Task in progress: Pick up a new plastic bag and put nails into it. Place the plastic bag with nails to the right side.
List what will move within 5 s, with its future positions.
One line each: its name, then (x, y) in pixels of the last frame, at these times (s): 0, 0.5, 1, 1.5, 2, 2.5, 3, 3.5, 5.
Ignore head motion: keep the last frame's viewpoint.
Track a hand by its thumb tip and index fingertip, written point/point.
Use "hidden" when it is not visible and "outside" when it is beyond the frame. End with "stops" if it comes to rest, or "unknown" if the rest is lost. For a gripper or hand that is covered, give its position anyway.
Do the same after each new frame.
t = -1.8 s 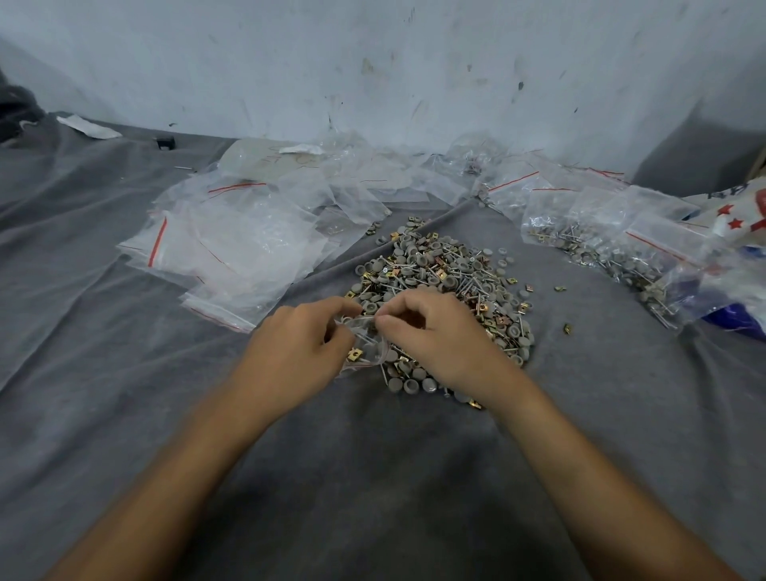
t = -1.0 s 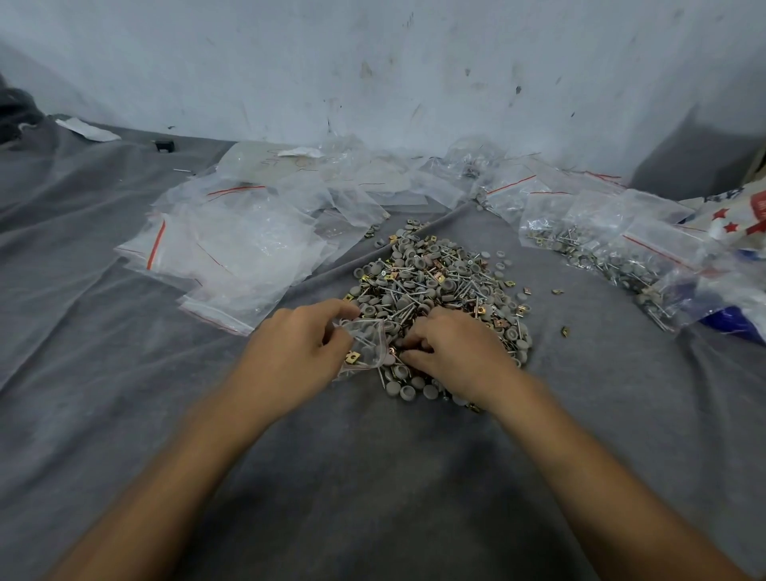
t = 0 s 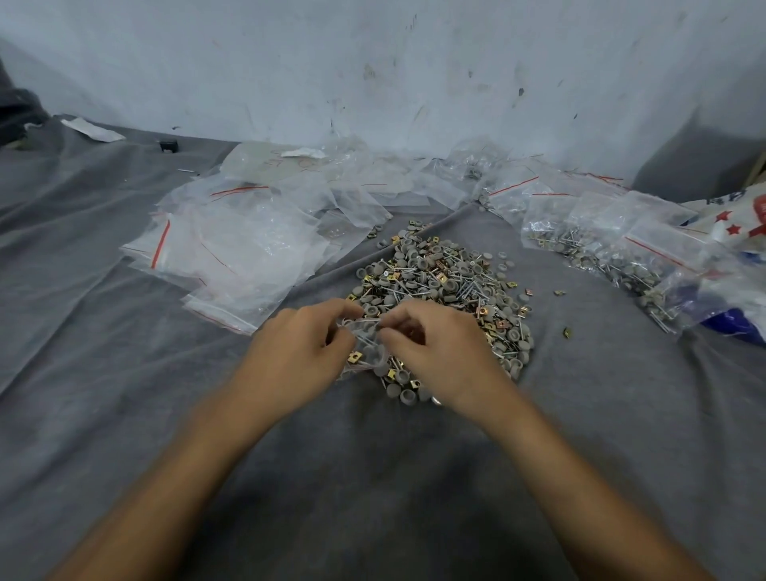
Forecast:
clear zip bag with red seal: (364, 345) (356, 338) (416, 334) (426, 348) (439, 364) (426, 336) (452, 350) (687, 337) hidden
left hand: (343, 323)/(367, 307) (372, 283)/(366, 270) (398, 299)/(401, 290) (421, 291)/(422, 295) (443, 301)/(435, 301) (400, 288)/(400, 283) (423, 304)/(419, 299) (411, 339)/(404, 333) (346, 282)/(347, 293)
right hand: (380, 330)/(376, 330) (391, 284)/(375, 281) (471, 280)/(459, 300) (427, 297)/(428, 295) (440, 304)/(452, 307) (500, 310)/(499, 315) (532, 326)/(532, 330) outside (457, 323)/(452, 320)

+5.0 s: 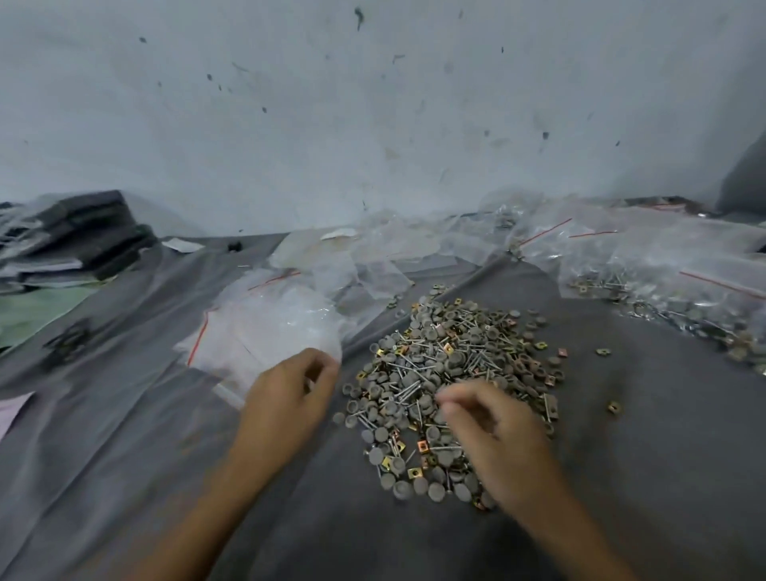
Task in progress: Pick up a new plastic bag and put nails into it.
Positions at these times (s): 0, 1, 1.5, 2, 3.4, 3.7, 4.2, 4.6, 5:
clear zip bag with white seal: hidden (398, 406) (353, 405) (382, 443) (318, 405) (335, 395) (356, 407) stops
left hand: (335, 369)/(337, 380) (395, 475)/(405, 466) (398, 465)/(401, 452) (413, 495)/(405, 493) (316, 409)/(336, 398) (340, 410)/(355, 383) (366, 423)/(372, 410) stops
right hand: (440, 409)/(433, 406) (430, 428)/(434, 398) (386, 449)/(385, 420) (401, 482)/(399, 468) (451, 418)/(445, 410) (491, 445)/(504, 449) (404, 451)/(411, 452) (432, 414)/(432, 409) (502, 429)/(503, 430)

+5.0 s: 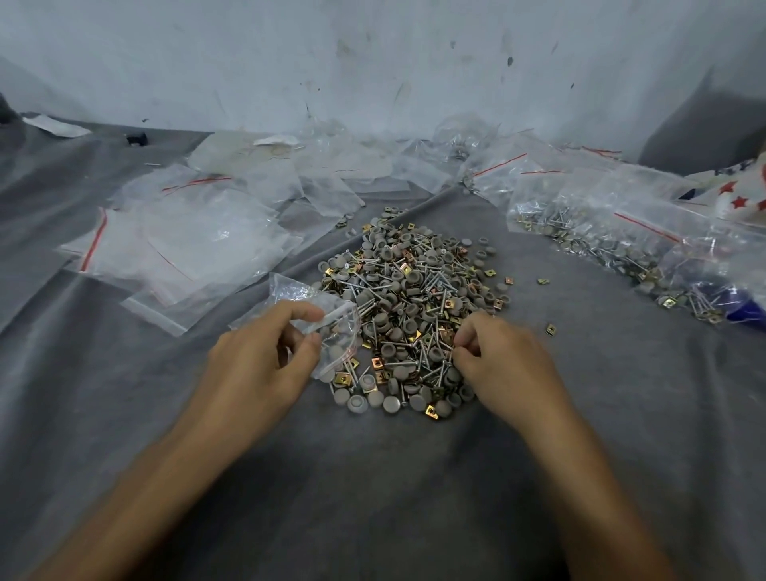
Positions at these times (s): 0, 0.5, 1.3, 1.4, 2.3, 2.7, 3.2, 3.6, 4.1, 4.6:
right hand: (455, 345)/(457, 345) (452, 347)/(453, 347) (328, 354)/(321, 333) (351, 348)/(337, 331) (437, 342)/(421, 320) (432, 345)/(436, 345) (342, 349)/(349, 349) (399, 325)/(407, 330) (443, 339)/(452, 353) (336, 356)/(345, 358)

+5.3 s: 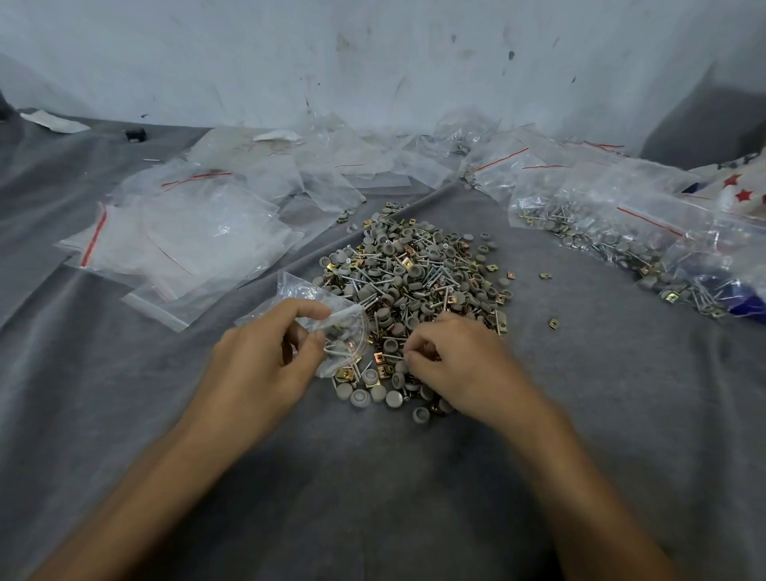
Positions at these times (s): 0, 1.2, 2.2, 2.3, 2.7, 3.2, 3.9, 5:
right hand: (403, 348)/(405, 357) (342, 356)/(357, 373) (452, 299)/(449, 297) (457, 294)/(453, 294) (405, 317)/(408, 315) (327, 341)/(327, 337) (384, 360)/(378, 358) (334, 355)/(331, 348)

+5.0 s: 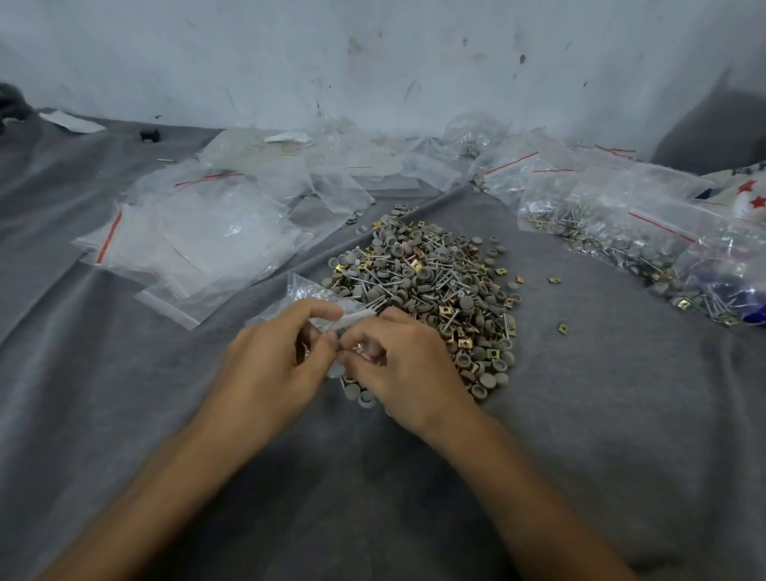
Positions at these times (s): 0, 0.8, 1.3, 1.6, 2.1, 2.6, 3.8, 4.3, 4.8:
left hand: (333, 337)/(344, 318) (331, 335)/(343, 316) (334, 333)/(344, 315) (327, 327)/(336, 309) (319, 321)/(328, 302) (325, 325)/(335, 307) stops
right hand: (342, 356)/(340, 348) (384, 371)/(386, 368) (353, 347)/(354, 337) (391, 327)/(392, 328) (347, 365)/(348, 361) (379, 341)/(380, 343) (378, 377)/(378, 375) (364, 337)/(366, 336) (411, 342)/(408, 347)

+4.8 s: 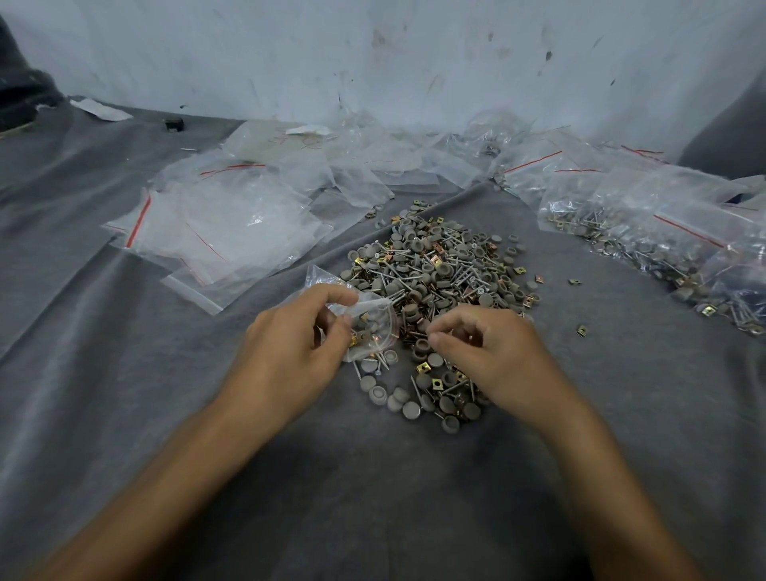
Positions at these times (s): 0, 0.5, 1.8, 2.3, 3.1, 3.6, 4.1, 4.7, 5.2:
right hand: (431, 337)/(428, 341) (431, 379)/(436, 381) (425, 361)/(413, 362) (427, 362)/(414, 361) (420, 333)/(415, 344) (409, 320)/(388, 306) (396, 387)/(397, 388) (383, 341)/(389, 336) (383, 380)/(382, 382)

